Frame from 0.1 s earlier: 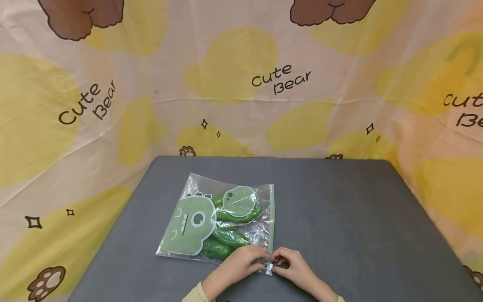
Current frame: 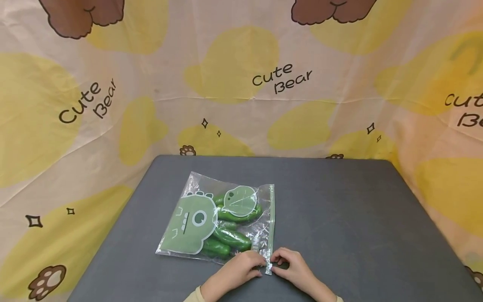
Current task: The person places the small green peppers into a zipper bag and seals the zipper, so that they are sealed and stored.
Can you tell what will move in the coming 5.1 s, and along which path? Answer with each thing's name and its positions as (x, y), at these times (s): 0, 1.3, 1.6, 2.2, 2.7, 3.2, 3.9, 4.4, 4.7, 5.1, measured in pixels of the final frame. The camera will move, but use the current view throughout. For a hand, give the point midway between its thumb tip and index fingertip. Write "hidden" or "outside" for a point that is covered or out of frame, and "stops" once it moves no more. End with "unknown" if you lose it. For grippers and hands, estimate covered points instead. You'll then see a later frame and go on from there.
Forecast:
left hand: (263, 269) (266, 271) (266, 271) (268, 267) (268, 268) (269, 270) (269, 267) (271, 264) stops
right hand: (267, 266) (268, 261) (269, 260) (270, 255) (270, 248) (269, 244) (268, 238) (268, 235) stops

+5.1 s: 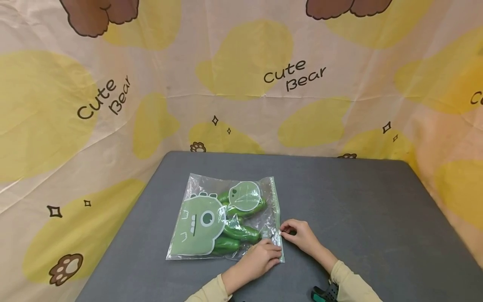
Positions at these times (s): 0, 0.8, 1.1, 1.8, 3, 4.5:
right hand: (278, 232) (279, 236) (279, 232) (278, 222) (278, 210) (278, 203)

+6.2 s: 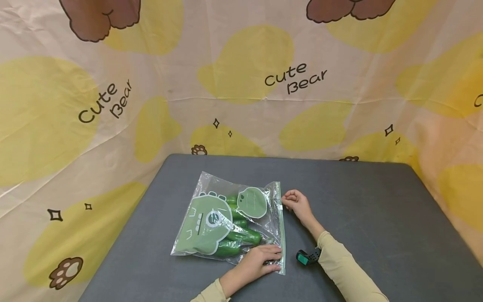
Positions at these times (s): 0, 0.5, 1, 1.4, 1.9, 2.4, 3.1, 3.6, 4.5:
right hand: (280, 199) (276, 203) (279, 202) (278, 202) (278, 200) (278, 197) (277, 203) (282, 207) (280, 211)

